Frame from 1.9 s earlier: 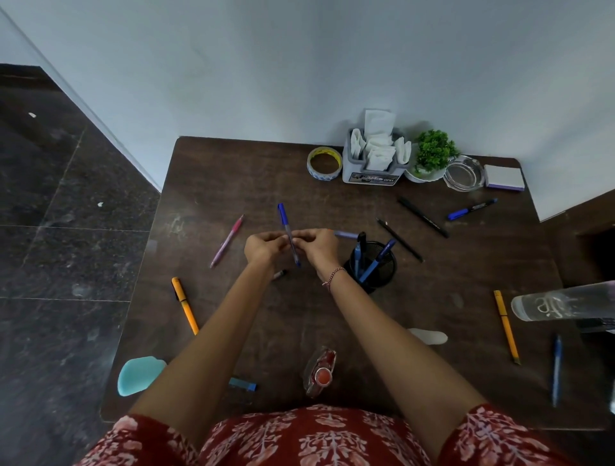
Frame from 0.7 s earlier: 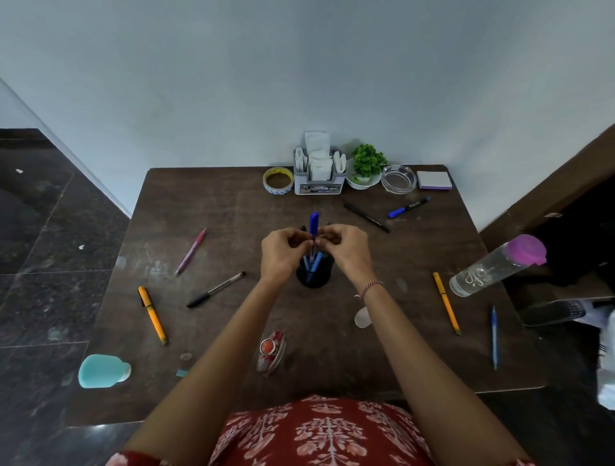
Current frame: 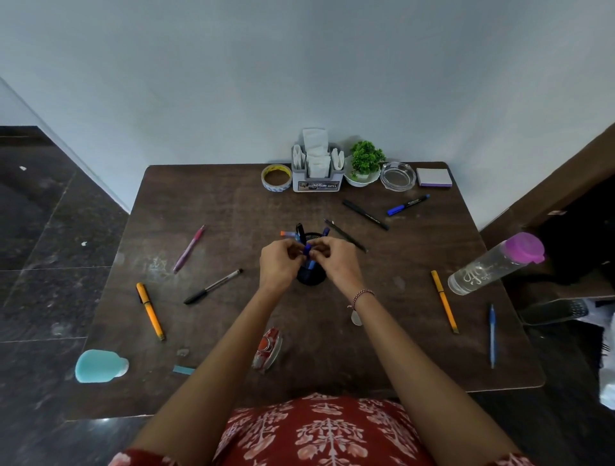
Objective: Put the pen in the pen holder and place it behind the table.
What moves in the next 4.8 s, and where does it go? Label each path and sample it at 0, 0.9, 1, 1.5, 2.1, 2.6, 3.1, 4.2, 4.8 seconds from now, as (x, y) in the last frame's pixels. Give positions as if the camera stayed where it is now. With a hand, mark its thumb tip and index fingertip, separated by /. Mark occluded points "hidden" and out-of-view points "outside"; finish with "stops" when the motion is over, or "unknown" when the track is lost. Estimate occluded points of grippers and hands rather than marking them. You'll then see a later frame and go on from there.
clear pen with black cap: (213, 286) (213, 286) (213, 286) (204, 289) (215, 290) (230, 256) (269, 233) (310, 237) (306, 237)
left hand: (304, 257)/(302, 246) (238, 259)/(240, 255) (224, 265)/(227, 260) (191, 293)/(199, 289) (198, 292)/(203, 288) (214, 252)/(211, 236) (260, 229)/(252, 203) (308, 235)/(305, 230) (289, 219)/(286, 214)
right hand: (314, 252)/(308, 242) (251, 244)/(242, 238) (240, 252)/(231, 246) (229, 272)/(225, 276) (242, 276)/(237, 280) (251, 270)/(250, 264) (287, 257)/(284, 249) (318, 249)/(316, 242) (338, 218)/(336, 219)

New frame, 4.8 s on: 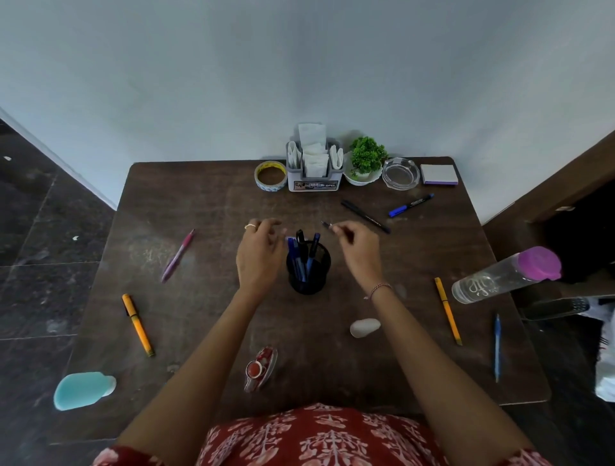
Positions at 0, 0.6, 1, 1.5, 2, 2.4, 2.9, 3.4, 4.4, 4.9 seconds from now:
lead case with orange cap: hidden (287, 237) (290, 240) (296, 225) (303, 215) (302, 242) (299, 266) (299, 273) stops
thin black pencil: (330, 228) (330, 228) (330, 228) (330, 228) (330, 228) (330, 228) (330, 228) (330, 228) (330, 228) (347, 238)
left hand: (282, 229)/(279, 223) (271, 241)/(274, 239) (273, 237)/(273, 239) (279, 220)/(279, 221) (281, 217)/(283, 211) (289, 236)/(286, 236) (295, 254)/(288, 255) (300, 261)/(293, 261) (349, 247)/(359, 243) (349, 240)/(363, 244)
right hand: (336, 227)/(334, 227) (314, 235)/(310, 227) (308, 234)/(311, 232) (313, 223)/(312, 221) (324, 216)/(324, 212) (320, 247)/(316, 242) (320, 261)/(317, 256) (325, 264)/(322, 259) (369, 229)/(360, 233) (362, 247)/(356, 246)

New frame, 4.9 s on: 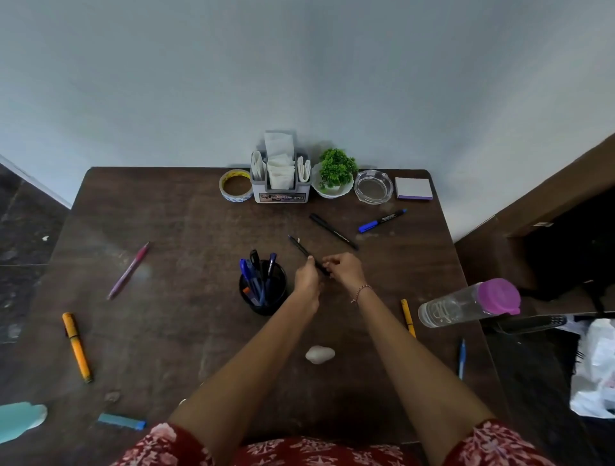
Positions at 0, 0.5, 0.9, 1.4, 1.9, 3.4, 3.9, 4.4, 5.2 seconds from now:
thin black pencil: (309, 257) (319, 268) (323, 272) (292, 289) (227, 316) (229, 345) hidden hidden hidden
left hand: (311, 258)/(326, 264) (318, 281)/(327, 277) (318, 276)/(324, 275) (289, 255)/(288, 252) (247, 250)/(243, 248) (254, 300)/(252, 292) (259, 256)/(272, 248) (315, 249)/(327, 245) (335, 234)/(342, 234)
right hand: (328, 264)/(322, 263) (324, 281)/(324, 274) (329, 280)/(328, 272) (302, 273)/(301, 262) (268, 287)/(267, 276) (258, 300)/(256, 290) (303, 256)/(303, 254) (344, 229)/(336, 226) (345, 231)/(337, 230)

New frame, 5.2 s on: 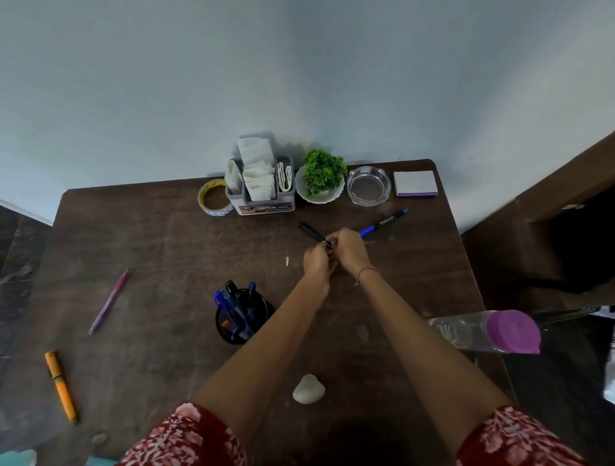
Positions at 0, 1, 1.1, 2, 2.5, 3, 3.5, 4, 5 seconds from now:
black pen: (322, 240) (313, 251) (313, 256) (228, 292) (227, 304) (244, 304) (254, 315) (251, 322) hidden
left hand: (326, 247)/(334, 245) (317, 268)/(318, 259) (312, 269)/(314, 261) (230, 296)/(225, 287) (230, 310)/(226, 299) (243, 309)/(243, 293) (247, 317)/(250, 307) (240, 322)/(243, 313) (61, 425)/(68, 410)
right hand: (338, 241)/(329, 239) (326, 262)/(321, 247) (323, 264)/(320, 249) (246, 290)/(242, 275) (216, 300)/(214, 285) (250, 309)/(242, 292) (258, 320)/(249, 308) (264, 319)/(252, 308) (61, 424)/(38, 413)

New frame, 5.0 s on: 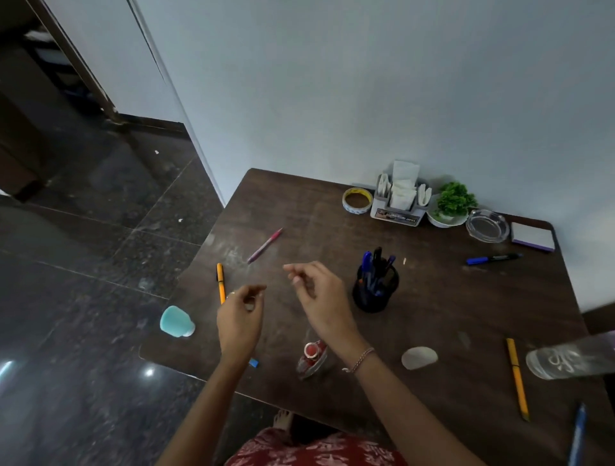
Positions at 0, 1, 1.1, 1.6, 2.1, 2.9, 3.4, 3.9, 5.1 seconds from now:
teal lead case with blue cap: (252, 362) (236, 355) (237, 356) (247, 324) (322, 276) (375, 280) hidden hidden (379, 294)
left hand: (259, 293)/(265, 286) (227, 350)/(236, 341) (228, 351)/(236, 342) (242, 329)/(245, 325) (325, 282)/(323, 274) (372, 265)/(370, 266) (369, 270)/(367, 272) (346, 254)/(345, 254) (217, 284)/(215, 283)
right hand: (296, 274)/(285, 263) (248, 358)/(252, 348) (249, 356)/(253, 348) (251, 321)/(249, 311) (326, 274)/(327, 257) (382, 271)/(381, 267) (376, 277)/(373, 268) (364, 251)/(362, 247) (231, 290)/(226, 286)

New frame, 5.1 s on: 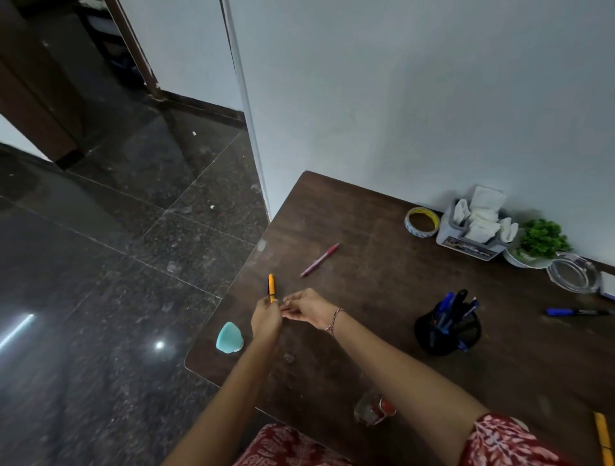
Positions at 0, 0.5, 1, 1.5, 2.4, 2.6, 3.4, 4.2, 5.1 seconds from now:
orange pen: (274, 300) (277, 304) (298, 295) (346, 286) (474, 298) (491, 306) (482, 320) (477, 335) (469, 338)
left hand: (273, 301)/(268, 298) (279, 307)/(282, 304) (298, 301)/(296, 299) (347, 295)/(346, 294) (475, 300)/(471, 299) (488, 308)/(480, 299) (475, 313)/(473, 305) (471, 330)/(473, 324) (354, 266)/(355, 261)
right hand: (286, 309)/(283, 305) (286, 313)/(284, 310) (303, 310)/(304, 303) (351, 297)/(346, 288) (492, 300)/(488, 287) (519, 289)/(519, 274) (491, 315)/(484, 304) (488, 340)/(482, 330) (384, 258)/(375, 251)

